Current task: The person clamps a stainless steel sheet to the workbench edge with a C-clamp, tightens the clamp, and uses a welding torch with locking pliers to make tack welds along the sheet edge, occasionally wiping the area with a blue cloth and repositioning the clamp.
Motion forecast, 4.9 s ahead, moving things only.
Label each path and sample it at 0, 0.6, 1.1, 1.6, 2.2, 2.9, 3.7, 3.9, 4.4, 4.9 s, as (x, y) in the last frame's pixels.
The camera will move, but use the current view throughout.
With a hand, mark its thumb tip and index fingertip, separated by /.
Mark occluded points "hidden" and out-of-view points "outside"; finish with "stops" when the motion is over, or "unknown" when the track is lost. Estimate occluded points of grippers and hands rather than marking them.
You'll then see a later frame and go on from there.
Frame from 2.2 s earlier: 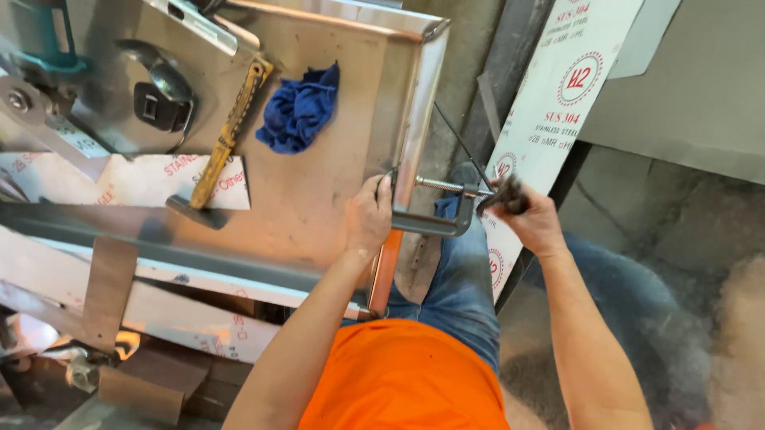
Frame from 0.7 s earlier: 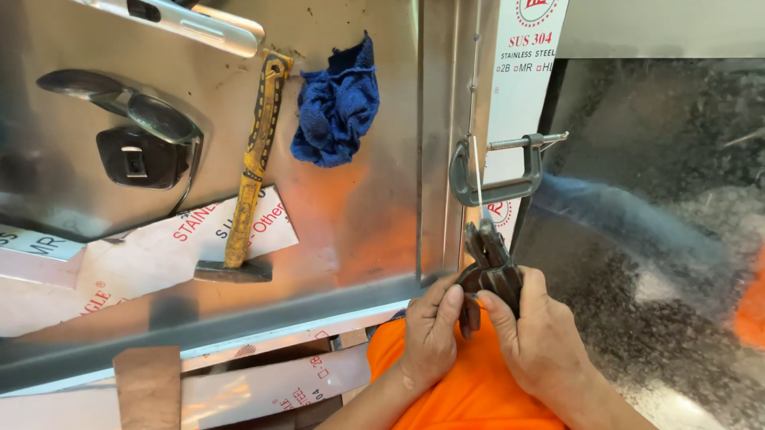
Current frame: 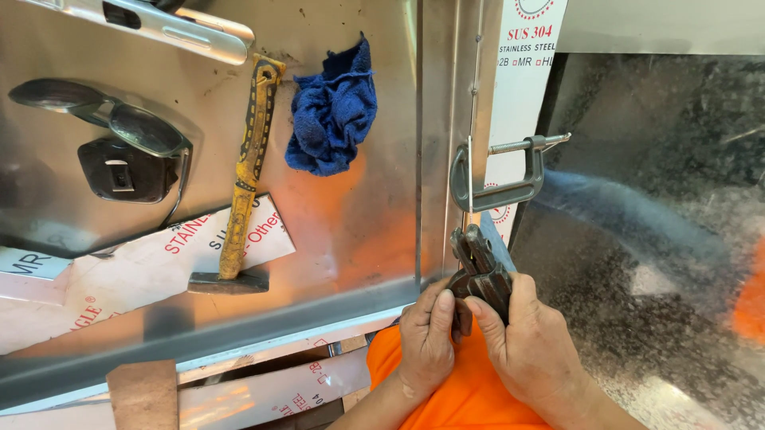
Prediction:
black welding electrode holder: (484, 275) (484, 274) (486, 273) (484, 273) (524, 285) (528, 292) (497, 280) (495, 278) (496, 278) (544, 285)
left hand: (446, 294)/(465, 281) (445, 295)/(467, 281) (447, 293)/(468, 280) (447, 291)/(468, 279) (430, 240)/(431, 228) (463, 244)/(466, 237) (467, 289)/(478, 277) (466, 287)/(479, 274) (464, 286)/(477, 275) (425, 217)/(406, 196)
right hand: (475, 302)/(500, 289) (476, 303)/(503, 289) (478, 301)/(502, 286) (478, 301)/(500, 288) (519, 311)/(536, 289) (526, 319)/(541, 299) (493, 305)/(515, 289) (491, 302)/(514, 285) (493, 301)/(511, 282) (533, 307)/(548, 283)

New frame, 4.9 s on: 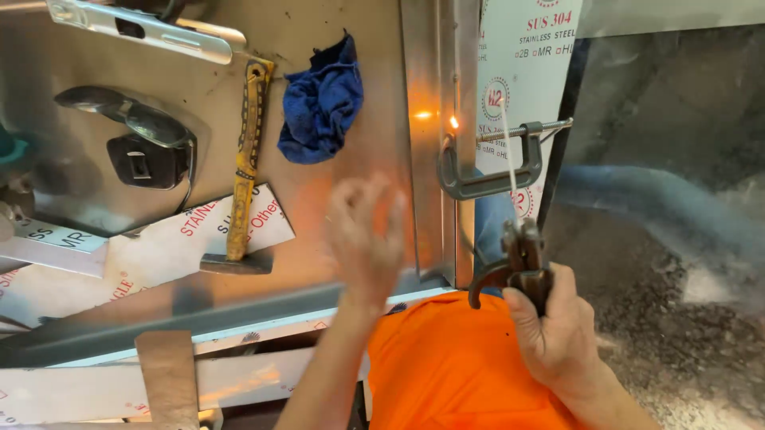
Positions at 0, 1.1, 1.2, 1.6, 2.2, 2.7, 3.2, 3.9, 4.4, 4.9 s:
black welding electrode holder: (525, 270) (636, 216) (634, 190) (622, 161) (627, 159) (635, 168) (641, 171) (635, 182) (635, 188) (626, 188)
blue cloth: (320, 105) (456, 126) (462, 128) (460, 125) (471, 115) (416, 105) (405, 112) stops
yellow-handled hammer: (247, 167) (247, 167) (247, 167) (247, 167) (247, 167) (247, 167) (238, 169) (298, 356) (399, 195) (397, 198)
left hand: (403, 200)/(383, 179) (428, 139)/(455, 120) (436, 141)/(458, 123) (461, 138)/(456, 130) (462, 125)/(457, 121) (372, 94)/(345, 67) (253, 186)/(222, 189) (315, 325)/(283, 312) (401, 218)/(397, 192) (399, 208)/(402, 190)
right hand: (510, 291)/(532, 269) (587, 232)/(595, 228) (591, 202)/(595, 205) (584, 159)/(588, 162) (580, 162)/(580, 167) (592, 168)/(592, 172) (594, 170)/(595, 175) (589, 182)/(594, 184) (589, 188)/(591, 191) (583, 186)/(587, 188)

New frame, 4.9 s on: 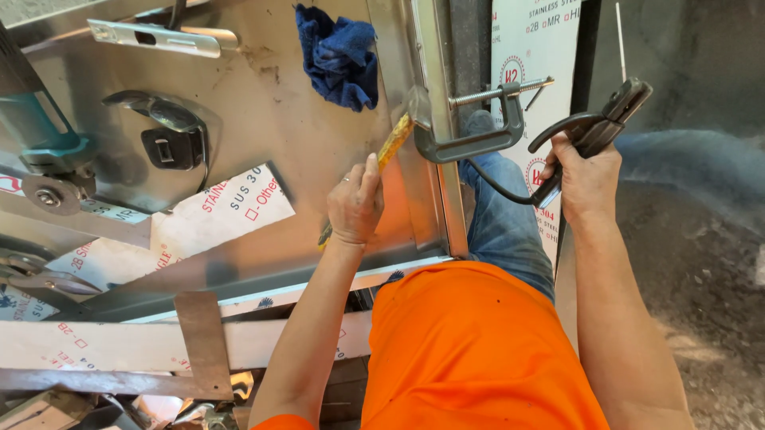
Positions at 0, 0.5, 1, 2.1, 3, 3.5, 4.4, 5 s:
grey metal C-clamp: (472, 146) (472, 146) (472, 146) (480, 183) (481, 191) (483, 188) (481, 187) (467, 189)
black welding electrode holder: (601, 130) (599, 123) (575, 89) (582, 102) (572, 107) (580, 115) (627, 69) (476, 247)
yellow-handled hammer: (377, 164) (374, 162) (308, 158) (309, 170) stops
left hand: (377, 171)/(375, 152) (374, 170)/(370, 148) (343, 160)/(329, 156) (428, 161)/(425, 149) (429, 159)/(427, 149) (428, 160)/(426, 151) (441, 163)/(429, 133) (438, 267)/(456, 253)
right hand: (557, 133)/(562, 136) (552, 129)/(556, 134) (550, 84)/(541, 97) (540, 120)/(544, 115) (542, 120)/(545, 117) (542, 125)/(546, 119) (600, 81)/(615, 81) (477, 267)/(491, 238)

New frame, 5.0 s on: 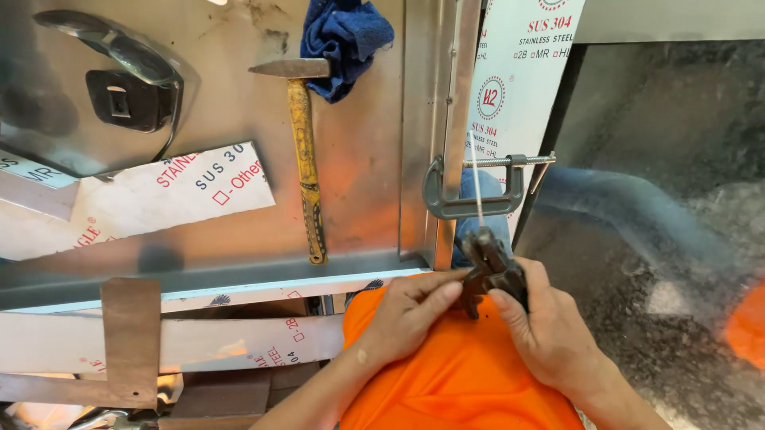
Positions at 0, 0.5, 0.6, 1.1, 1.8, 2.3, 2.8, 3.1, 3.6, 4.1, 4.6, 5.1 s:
black welding electrode holder: (496, 271) (462, 272) (458, 270) (453, 267) (453, 265) (453, 267) (512, 261) (612, 243) (595, 251) (605, 248) (608, 240) (640, 207)
blue cloth: (347, 42) (347, 42) (347, 42) (347, 42) (347, 42) (347, 42) (347, 42) (346, 11) (428, 119) stops
left hand: (455, 288)/(470, 274) (432, 288)/(450, 287) (429, 286)/(447, 286) (427, 282)/(444, 286) (426, 278)/(446, 280) (428, 283)/(444, 283) (437, 258)/(446, 253) (367, 66)/(353, 14) (422, 146)/(440, 128) (438, 161)/(443, 152) (440, 161)/(447, 150) (441, 162)/(449, 148)
right hand: (499, 293)/(509, 263) (461, 296)/(479, 273) (456, 295)/(475, 268) (451, 288)/(471, 266) (452, 289)/(474, 271) (452, 291)/(471, 266) (489, 286)/(508, 261) (566, 249)/(579, 251) (558, 259)/(566, 260) (565, 249)/(571, 250) (568, 240)/(569, 240) (600, 212)/(606, 212)

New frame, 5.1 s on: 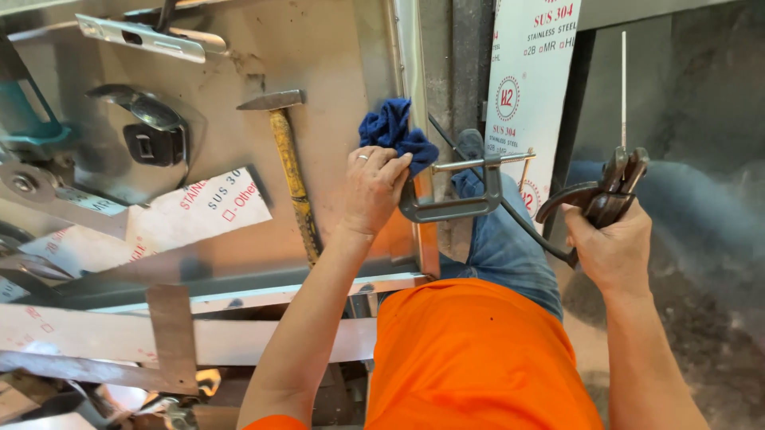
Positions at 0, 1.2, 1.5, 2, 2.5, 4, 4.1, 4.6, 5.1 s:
grey metal C-clamp: (453, 209) (453, 209) (453, 209) (461, 218) (461, 212) (467, 243) stops
black welding electrode holder: (612, 197) outside outside stops
blue cloth: (397, 135) (392, 140) (389, 130) (346, 122) stops
left hand: (406, 170)/(409, 156) (409, 173)/(407, 164) (407, 161)/(403, 150) (337, 157)/(326, 155) (406, 178)/(411, 176) (411, 218)/(410, 213) (410, 217)/(410, 213) (416, 216)/(412, 211) (419, 217)/(408, 209)
right hand: (568, 205)/(575, 206) (422, 28)/outside (453, 44)/outside (540, 151)/(539, 157) (528, 153)/(520, 151) (522, 191)/(516, 197) (522, 186)/(516, 199) (520, 189)/(517, 203) (518, 204)/(513, 193)

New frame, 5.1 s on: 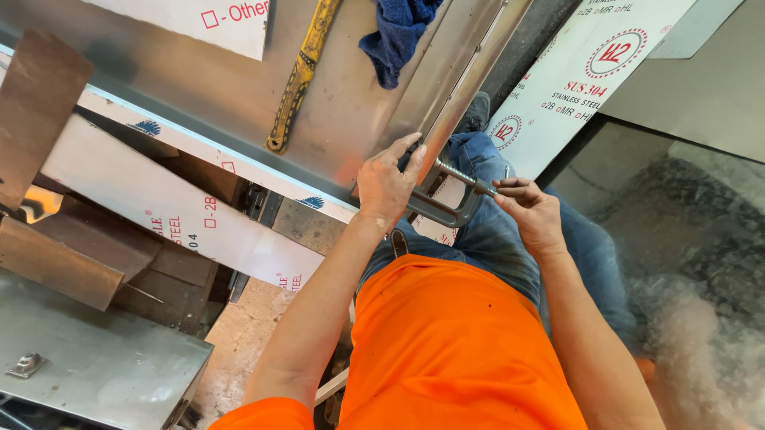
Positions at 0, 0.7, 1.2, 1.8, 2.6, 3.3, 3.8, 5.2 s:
black welding electrode holder: outside outside outside outside (688, 81) (429, 143) (416, 130) (420, 129)
left hand: (423, 149)/(415, 137) (425, 151)/(424, 132) (426, 153)/(427, 132) (429, 146)/(433, 125) (404, 133)/(405, 125) (387, 159)/(399, 155) (379, 150)/(389, 147) (382, 147)/(390, 144)
right hand: (498, 201)/(499, 190) (487, 211)/(499, 183) (509, 189)/(505, 170) (557, 31)/outside (672, 101)/(694, 91) (420, 174)/(457, 130) (403, 156)/(443, 116) (410, 155)/(444, 117)

